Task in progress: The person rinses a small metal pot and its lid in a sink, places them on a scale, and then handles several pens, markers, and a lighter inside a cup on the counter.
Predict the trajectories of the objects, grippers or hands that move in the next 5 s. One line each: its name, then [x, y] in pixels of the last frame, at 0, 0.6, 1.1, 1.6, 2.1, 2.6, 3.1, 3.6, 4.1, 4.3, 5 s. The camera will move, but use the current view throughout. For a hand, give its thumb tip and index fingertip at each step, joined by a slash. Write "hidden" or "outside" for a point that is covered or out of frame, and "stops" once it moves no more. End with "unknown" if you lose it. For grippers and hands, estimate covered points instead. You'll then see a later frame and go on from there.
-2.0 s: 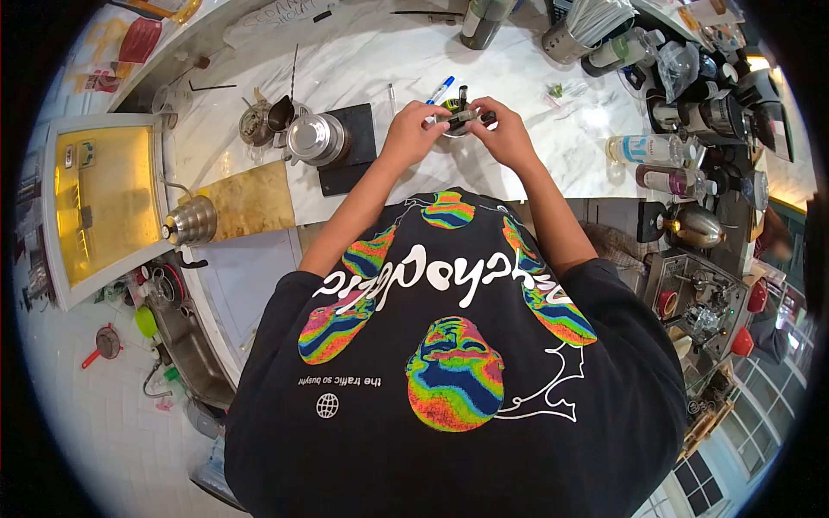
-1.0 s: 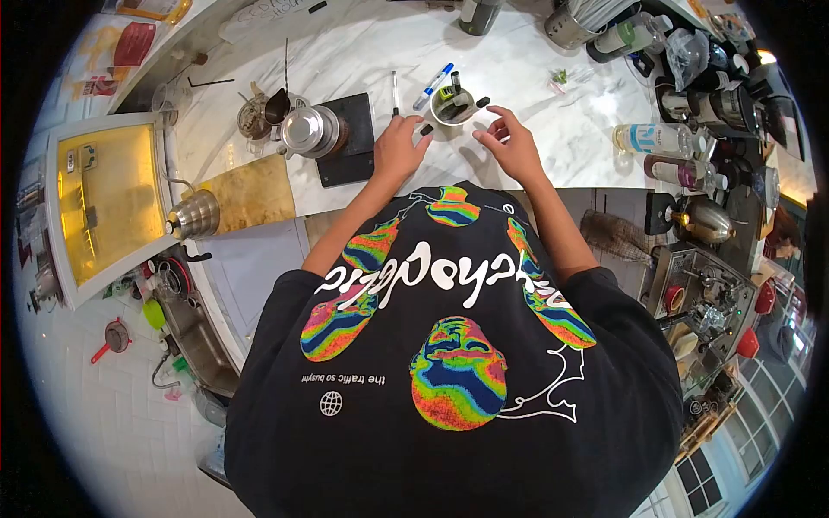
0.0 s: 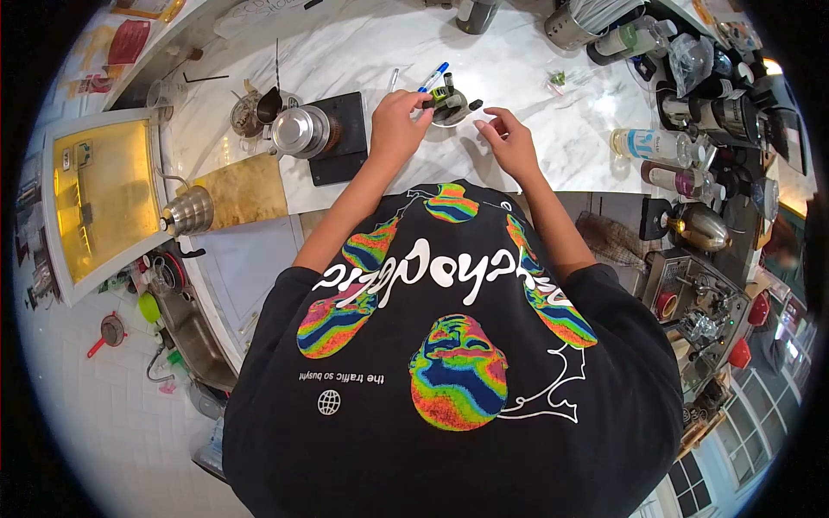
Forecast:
clear pen with black grip: [394, 82] [394, 82] [392, 83] [399, 94] [398, 97] [480, 76] [472, 96] [466, 95] [456, 90] [454, 89] [462, 90]
left hand: [431, 109]/[428, 94] [424, 106]/[413, 93] [399, 106]/[392, 87] [400, 116]/[389, 93] [400, 95]/[398, 87] [456, 114]/[443, 95] [438, 129]/[436, 103] [428, 126]/[431, 101] [429, 121]/[425, 95] [435, 120]/[425, 96] [432, 117]/[423, 102]
right hand: [476, 122]/[483, 112] [480, 118]/[486, 109] [479, 116]/[484, 108] [497, 104]/[499, 97] [489, 104]/[493, 80] [514, 86]/[514, 75] [493, 87]/[496, 79] [467, 88]/[469, 83] [453, 85]/[459, 79] [454, 82]/[461, 77] [462, 94]/[465, 84]

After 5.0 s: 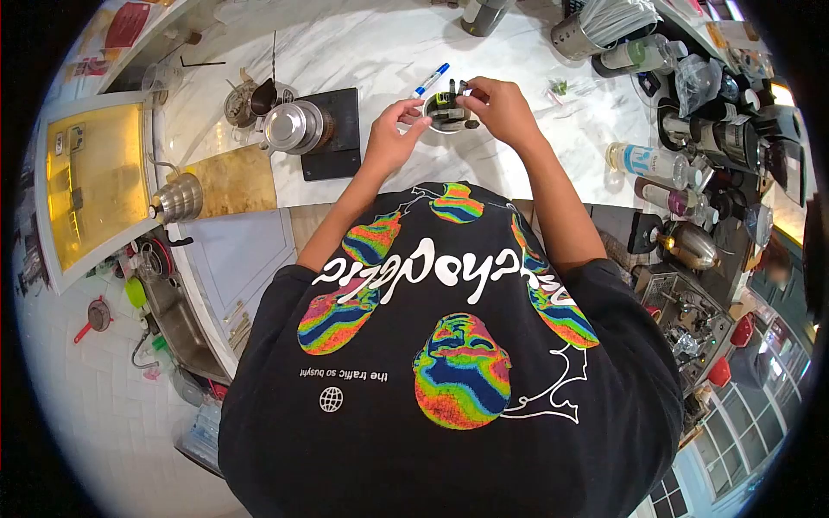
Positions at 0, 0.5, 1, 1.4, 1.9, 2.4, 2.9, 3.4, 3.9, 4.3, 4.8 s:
blue and white marker: [431, 80] [429, 83] [406, 115] [440, 116] [449, 123] stops
left hand: [428, 119]/[420, 103] [415, 96]/[407, 87] [394, 109]/[380, 101] [447, 123]/[436, 109] [450, 133]/[443, 119] [449, 131]/[445, 117] [445, 119]/[432, 116] [449, 123]/[434, 119] [411, 80]/[407, 84] [423, 22]/[417, 10] [427, 2]/[426, 2]
right hand: [461, 99]/[465, 88] [494, 116]/[501, 105] [483, 112]/[488, 104] [492, 117]/[496, 108] [489, 116]/[494, 107] [489, 117]/[490, 106] [466, 127]/[469, 123] [466, 125]/[476, 140] [501, 107]/[497, 127] [492, 109]/[493, 118] [497, 86]/[500, 94]

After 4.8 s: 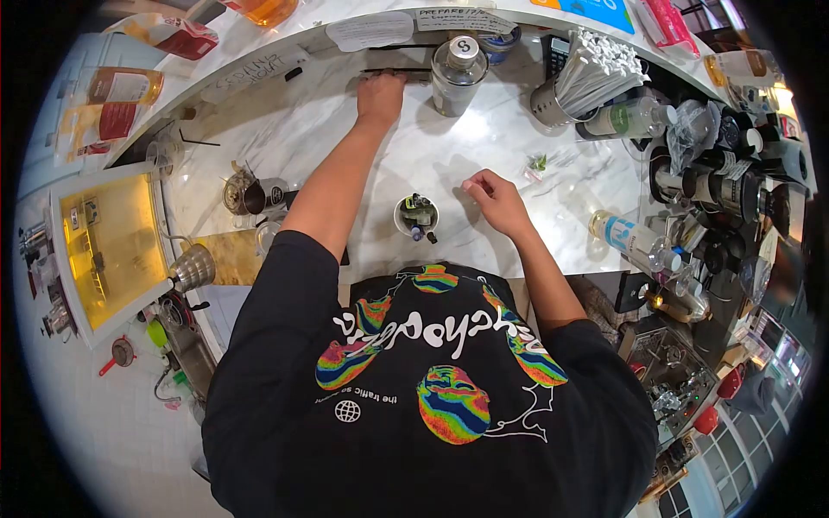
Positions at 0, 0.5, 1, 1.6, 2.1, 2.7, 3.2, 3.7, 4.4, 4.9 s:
slim clear white pen: [407, 82] [402, 83] [399, 111] [370, 221] [391, 227] [394, 227] [428, 225] [428, 219] stops
left hand: [398, 81]/[398, 80] [394, 83]/[385, 84] [400, 115]/[396, 115] [380, 220]/[374, 215] [400, 229]/[393, 224] [395, 227]/[389, 226] [428, 225]/[420, 224] [431, 225]/[422, 222] [405, 218]/[396, 211] [401, 208]/[397, 194]
right hand: [466, 181]/[472, 184] [461, 205]/[467, 205] [444, 186]/[453, 185] [453, 232]/[461, 230] [458, 229]/[465, 227] [462, 217]/[470, 215] [471, 204]/[470, 213] [475, 199]/[470, 206] [456, 207]/[459, 204] [436, 213]/[446, 211]

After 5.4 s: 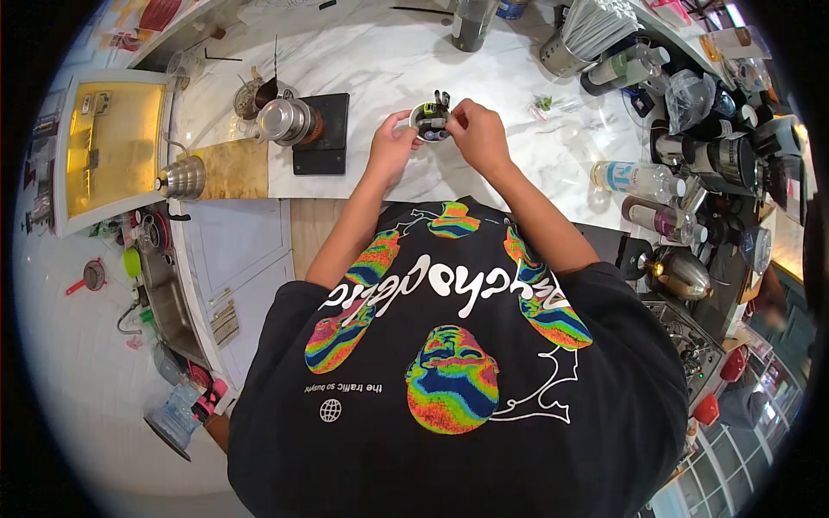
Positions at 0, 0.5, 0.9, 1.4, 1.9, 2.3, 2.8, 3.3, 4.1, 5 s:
thin black pen: [421, 9] [421, 9] [421, 9] [421, 9] [421, 9] [421, 9] [421, 9] [423, 5] [396, 74] [409, 126]
left hand: [415, 126]/[414, 111] [418, 127]/[413, 109] [422, 126]/[419, 115] [421, 127]/[420, 117] [422, 128]/[419, 119] [427, 128]/[419, 119] [390, 82]/[384, 74] [405, 16]/outside [376, 75]/[373, 73] [400, 128]/[394, 116]
right hand: [448, 117]/[455, 115] [454, 116]/[459, 114] [449, 121]/[452, 115] [447, 122]/[452, 117] [445, 121]/[457, 122] [450, 118]/[455, 124] [483, 105]/[482, 117] [495, 84]/[490, 91] [485, 86]/[481, 93] [501, 96]/[494, 101]

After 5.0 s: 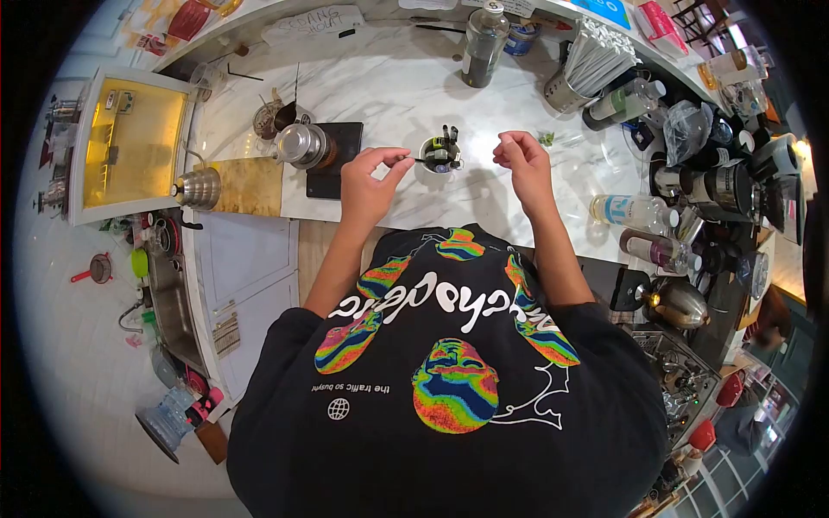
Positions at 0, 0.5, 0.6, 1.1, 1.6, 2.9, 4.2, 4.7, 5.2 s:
thin black pen: [417, 159] [421, 169] [420, 170] [427, 166] [424, 172] [438, 174] hidden hidden hidden
black pen: [439, 28] [439, 28] [439, 28] [439, 28] hidden [444, 30] [400, 142] [458, 141] [438, 157]
left hand: [409, 160]/[404, 149] [432, 168]/[427, 156] [430, 169]/[426, 157] [440, 168]/[437, 160] [438, 171]/[436, 164] [426, 33]/[423, 26] [380, 149]/[380, 135] [388, 163]/[383, 140] [391, 185]/[388, 167]
right hand: [503, 133]/[497, 137] [503, 135]/[498, 139] [502, 134]/[496, 137] [491, 122]/[487, 127] [488, 119]/[485, 125] [485, 106]/[482, 112] [439, 145]/[439, 125] [449, 152]/[452, 139] [433, 159]/[438, 149]

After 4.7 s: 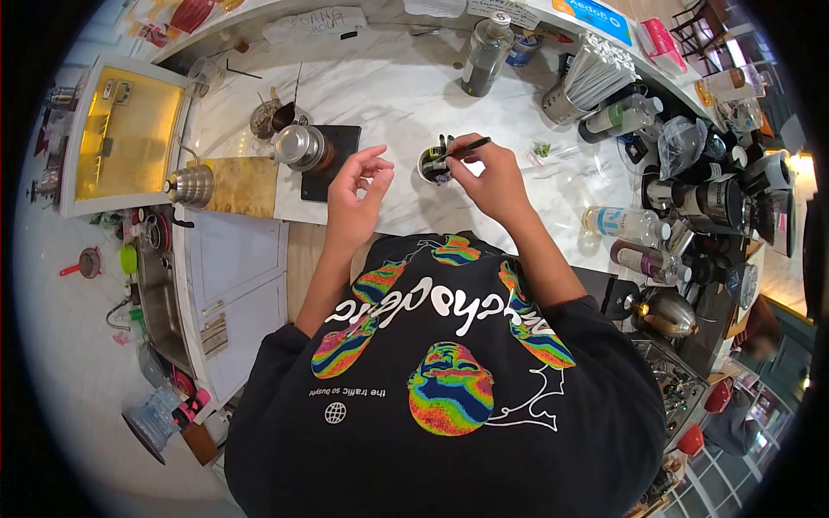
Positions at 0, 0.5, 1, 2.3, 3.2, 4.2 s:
black pen: [460, 150] [435, 165] [436, 168] [442, 166] hidden hidden
left hand: [389, 169]/[384, 146] [390, 191]/[387, 172] [391, 182]/[388, 166] [396, 148]/[393, 139] [418, 39]/[416, 34] [390, 139]/[385, 130]
right hand: [450, 161]/[453, 148] [433, 167]/[438, 157] [441, 173]/[443, 166] [468, 165]/[454, 143] [488, 113]/[489, 93] [464, 143]/[464, 122]

